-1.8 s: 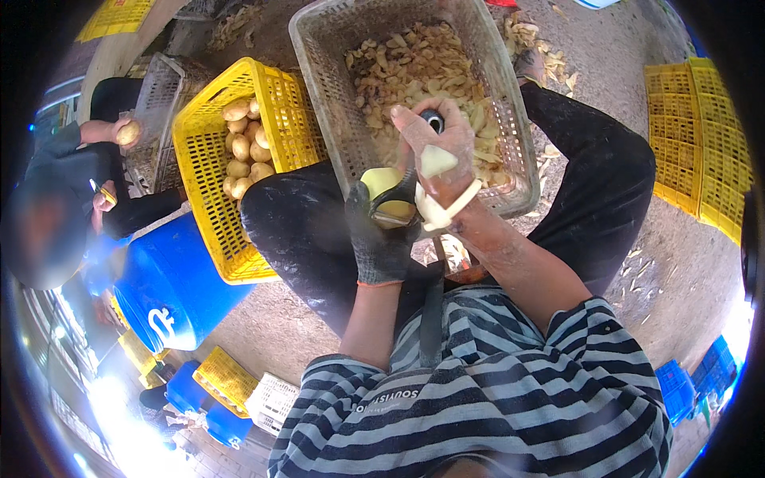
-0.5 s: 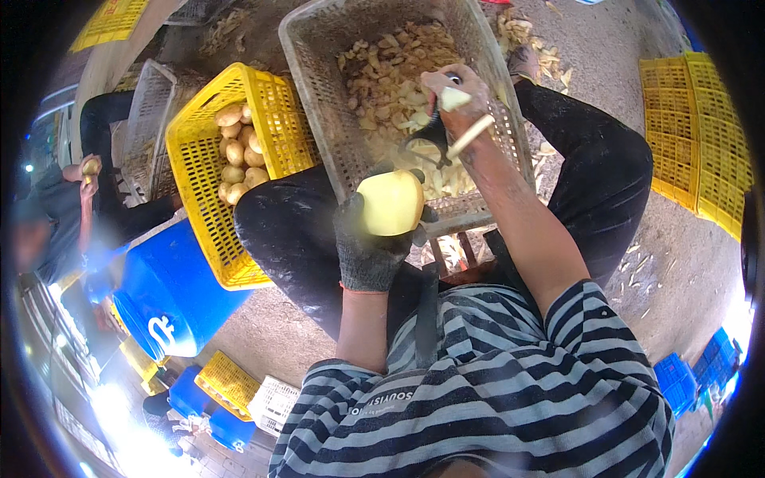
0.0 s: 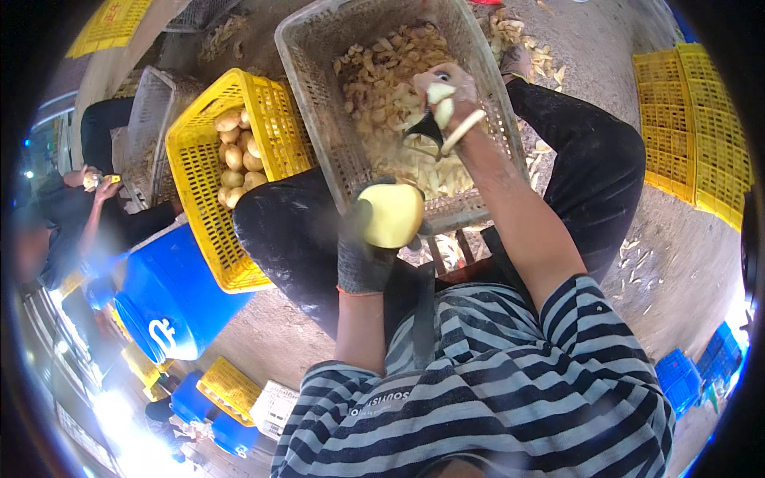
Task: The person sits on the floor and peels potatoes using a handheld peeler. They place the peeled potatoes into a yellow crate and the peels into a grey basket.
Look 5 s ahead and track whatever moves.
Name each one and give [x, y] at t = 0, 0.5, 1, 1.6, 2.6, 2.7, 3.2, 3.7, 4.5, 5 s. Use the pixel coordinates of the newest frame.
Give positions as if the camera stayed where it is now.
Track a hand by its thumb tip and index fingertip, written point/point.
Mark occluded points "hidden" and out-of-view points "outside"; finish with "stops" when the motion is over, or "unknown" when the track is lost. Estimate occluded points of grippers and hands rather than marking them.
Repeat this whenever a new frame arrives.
black Y-shaped peeler: [427, 124] [409, 175] [423, 162] [417, 157] [405, 132] [423, 125] [406, 134] [451, 137] [458, 166] [455, 164]
pale mostly peeled potato: [390, 214] [383, 199] [388, 204] [398, 216] [412, 237] [395, 226] [376, 211] [356, 113] [373, 81] [369, 96]
left hand: [362, 204]/[390, 185] [353, 189]/[383, 177] [358, 192]/[388, 178] [385, 209]/[381, 185] [375, 209]/[405, 194] [371, 203]/[396, 189] [383, 203]/[392, 195] [407, 192]/[421, 198] [373, 84]/[345, 77] [376, 83]/[367, 86]
right hand: [414, 77]/[422, 76] [394, 104]/[404, 116] [395, 86]/[411, 91] [388, 85]/[400, 87] [391, 80]/[398, 81] [409, 71]/[416, 74] [385, 80]/[394, 85] [437, 80]/[449, 86] [439, 128]/[445, 129] [439, 124]/[444, 128]

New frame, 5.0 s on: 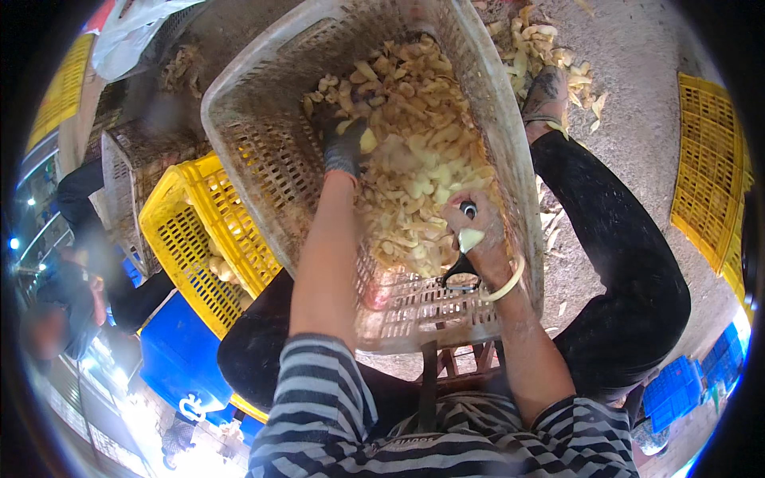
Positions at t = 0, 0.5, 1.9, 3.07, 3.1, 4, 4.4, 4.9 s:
black Y-shaped peeler: [463, 263] [474, 300] [427, 373] [441, 371] [429, 370] [427, 269] [412, 350] [424, 362]
pale mostly peeled potato: [360, 136] [413, 233] [394, 405] [384, 409] [387, 407] [371, 383] [373, 367] [368, 383]
left hand: [368, 119]/[359, 116] [352, 183]/[423, 185] [423, 415]/[388, 341] [400, 420]/[376, 348] [399, 418]/[374, 348] [349, 394]/[374, 336] [333, 370]/[371, 322] [338, 392]/[363, 336]
right hand: [448, 206]/[454, 205] [431, 247]/[442, 202] [422, 353]/[455, 288] [452, 339]/[467, 292] [440, 329]/[457, 286] [425, 215]/[439, 203] [411, 302]/[422, 271] [437, 305]/[454, 278]

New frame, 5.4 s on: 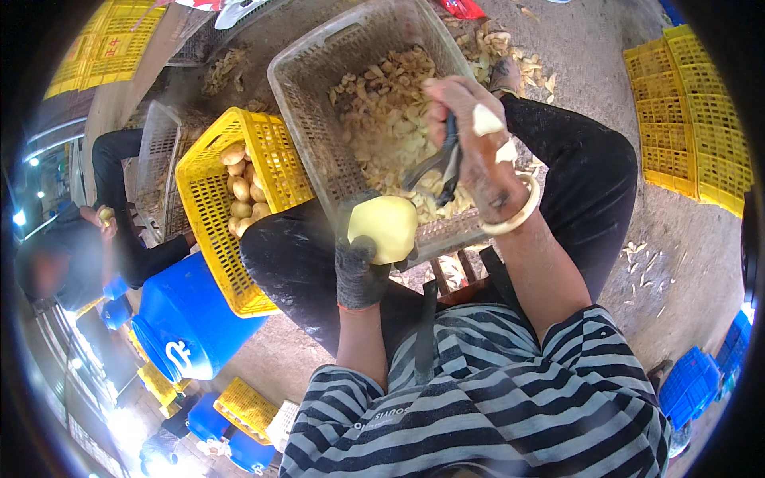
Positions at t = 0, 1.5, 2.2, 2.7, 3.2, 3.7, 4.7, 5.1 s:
black Y-shaped peeler: [445, 159] [471, 180] [477, 187] [452, 202] [442, 157] [398, 160] [377, 245] [425, 156]
oval brown-skinned potato: hidden [287, 241] [287, 241] [304, 237] [249, 237] [242, 295] [358, 268] [371, 265]
left hand: [362, 246]/[373, 203] [197, 289]/[198, 280] [298, 239]/[278, 247] [309, 229]/[304, 236] [272, 233]/[249, 231] [296, 287]/[222, 269] [381, 266]/[339, 255] [402, 263]/[351, 244]
right hand: [426, 87]/[430, 92] [444, 154]/[450, 144] [442, 163]/[452, 158] [425, 180]/[436, 178] [417, 120]/[428, 128] [367, 64]/[380, 77] [341, 126]/[366, 143] [409, 89]/[423, 102]

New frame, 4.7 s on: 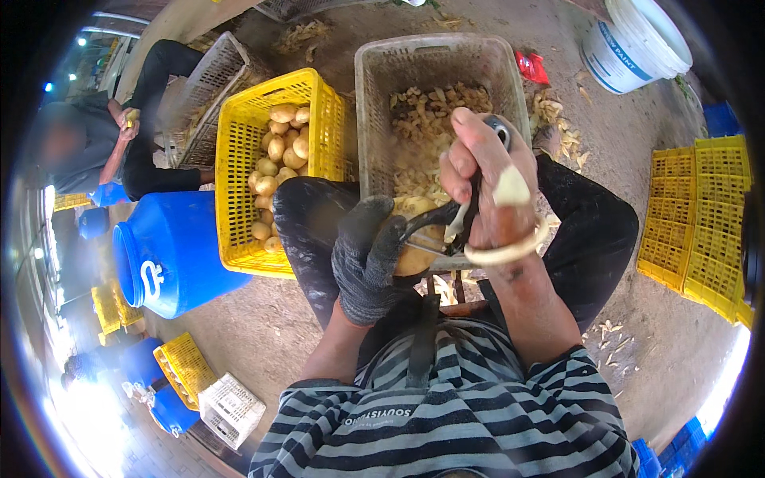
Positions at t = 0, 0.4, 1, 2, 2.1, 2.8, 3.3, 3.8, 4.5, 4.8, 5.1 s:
black Y-shaped peeler: [452, 213] [482, 174] [483, 183] [447, 206] [448, 192] [452, 209] [459, 201] [451, 220] [441, 215] [479, 190] [443, 202]
oval brown-skinned potato: [414, 234] [414, 242] [430, 238] [422, 231] [425, 231] [422, 232] [431, 238] [428, 229] [417, 226] stops
left hand: [421, 247]/[404, 216] [433, 254]/[403, 218] [448, 254]/[421, 219] [441, 243]/[417, 214] [437, 238]/[418, 216] [397, 207]/[423, 209] [404, 207]/[431, 212] [402, 200]/[434, 208] [389, 204]/[420, 209] [396, 208]/[418, 211] [392, 204]/[414, 207]
right hand: [468, 113]/[474, 134] [491, 117]/[496, 131] [491, 132]/[494, 144] [451, 141]/[454, 154] [445, 143]/[448, 155] [460, 153]/[465, 165] [468, 147]/[467, 155] [465, 161]/[468, 171] [458, 154]/[466, 159] [493, 146]/[499, 155] [466, 153]/[474, 158]

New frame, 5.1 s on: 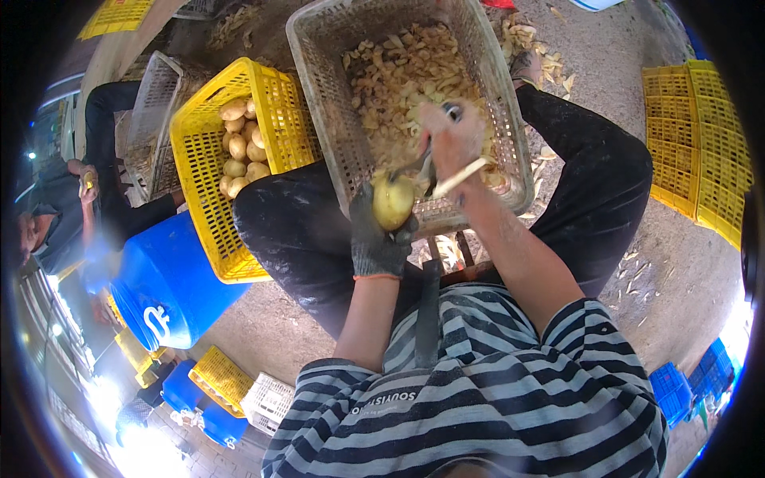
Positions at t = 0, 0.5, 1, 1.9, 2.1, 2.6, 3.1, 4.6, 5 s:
black Y-shaped peeler: [421, 165] [417, 171] [420, 171] [428, 173] [422, 167] [457, 179] [430, 139] [429, 146] [442, 189]
oval brown-skinned potato: [393, 200] [392, 196] [394, 198] [406, 204] [410, 208] [421, 208] [451, 253] [434, 235] [425, 227]
left hand: [364, 181]/[391, 176] [363, 181]/[394, 176] [361, 181]/[389, 178] [383, 188]/[394, 173] [400, 201]/[404, 178] [408, 200]/[408, 172] [438, 240]/[434, 201] [408, 200]/[397, 167] [395, 193]/[382, 166]
right hand: [434, 104]/[446, 107] [417, 113]/[430, 117] [423, 100]/[434, 105] [389, 123]/[402, 135] [390, 124]/[401, 133] [433, 115]/[441, 124] [405, 98]/[413, 115] [419, 100]/[424, 102] [415, 123]/[425, 130]

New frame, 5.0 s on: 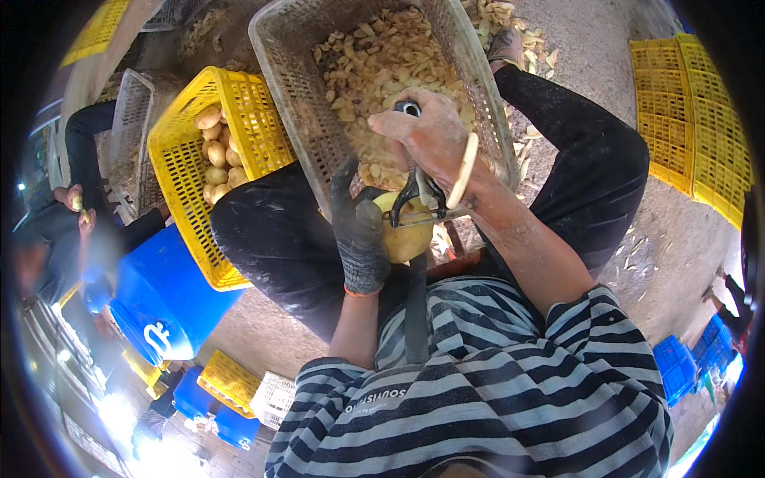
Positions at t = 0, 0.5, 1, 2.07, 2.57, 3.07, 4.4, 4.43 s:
black Y-shaped peeler: [415, 186] [443, 134] [401, 196] [402, 142] [413, 211] [408, 129] [404, 204] [404, 197]
oval brown-skinned potato: [402, 226] [389, 226] [379, 219] [395, 228] [375, 203] [405, 236] [380, 202] [382, 203]
left hand: [367, 194]/[353, 166] [339, 195]/[373, 176] [353, 190]/[382, 187] [361, 193]/[390, 186] [329, 184]/[374, 173] [362, 198]/[403, 192] [340, 182]/[385, 166] [341, 182]/[385, 168]
right hand: [378, 119]/[392, 125] [427, 83]/[433, 89] [364, 129]/[377, 150] [384, 89]/[395, 95] [405, 126]/[415, 135] [402, 74]/[402, 86] [389, 119]/[397, 131] [387, 118]/[396, 130]

